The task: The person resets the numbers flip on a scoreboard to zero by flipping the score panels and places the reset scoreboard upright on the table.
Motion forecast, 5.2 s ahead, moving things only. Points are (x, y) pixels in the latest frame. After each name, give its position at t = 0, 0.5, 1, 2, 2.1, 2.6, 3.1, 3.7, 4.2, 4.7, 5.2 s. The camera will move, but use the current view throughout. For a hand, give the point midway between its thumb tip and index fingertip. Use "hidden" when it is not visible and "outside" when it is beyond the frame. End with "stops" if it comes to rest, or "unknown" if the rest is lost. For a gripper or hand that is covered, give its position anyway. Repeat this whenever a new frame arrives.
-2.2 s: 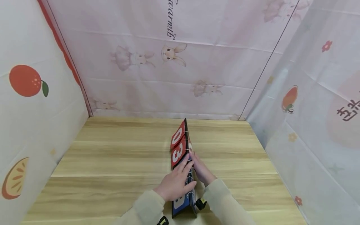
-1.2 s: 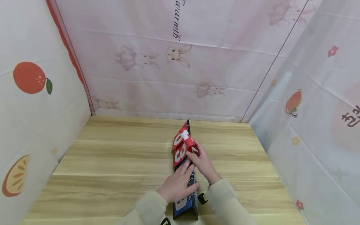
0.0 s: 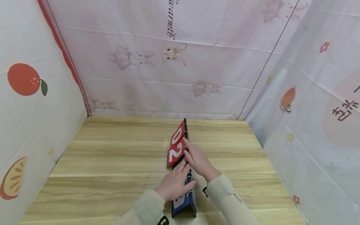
right hand: (182, 144) (190, 152) (192, 151) (187, 143) (186, 144) (180, 150) (181, 144) (186, 151) (192, 147) (203, 145) (204, 141)

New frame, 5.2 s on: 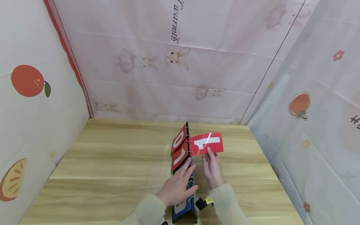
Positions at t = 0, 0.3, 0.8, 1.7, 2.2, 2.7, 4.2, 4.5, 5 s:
left hand: (195, 175) (195, 174) (193, 174) (198, 194) (195, 196) (196, 199) stops
right hand: (207, 146) (194, 147) (183, 154) (190, 162) (191, 171) (192, 170) (195, 176) (196, 177) (189, 178)

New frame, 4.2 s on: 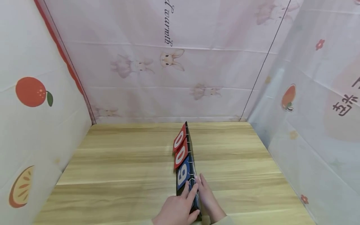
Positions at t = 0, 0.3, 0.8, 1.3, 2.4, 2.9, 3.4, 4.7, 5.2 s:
right hand: (195, 173) (196, 174) (190, 176) (197, 174) (201, 161) (192, 164) (183, 173) (194, 172) (212, 170)

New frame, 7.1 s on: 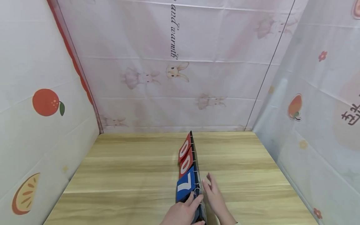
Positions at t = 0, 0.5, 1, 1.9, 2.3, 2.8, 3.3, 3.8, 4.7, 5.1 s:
right hand: (201, 176) (199, 181) (202, 181) (212, 177) (219, 176) (200, 173) (189, 181) (190, 181) (200, 182) (199, 182)

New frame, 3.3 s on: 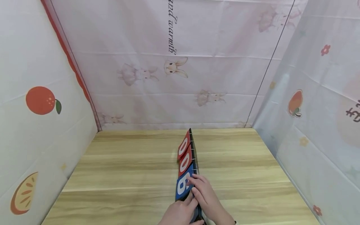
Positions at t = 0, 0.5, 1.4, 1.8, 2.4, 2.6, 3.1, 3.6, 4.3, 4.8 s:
right hand: (187, 181) (188, 181) (199, 181) (198, 181) (200, 181) (200, 182) (206, 179) (206, 179) (216, 175) (190, 178)

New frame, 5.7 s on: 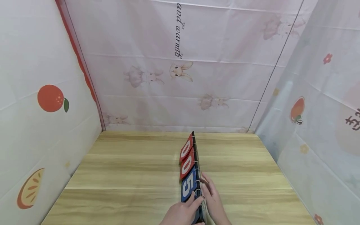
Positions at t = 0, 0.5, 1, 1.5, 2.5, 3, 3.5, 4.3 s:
right hand: (198, 177) (201, 186) (201, 185) (203, 183) (212, 178) (190, 188) (189, 188) (202, 186)

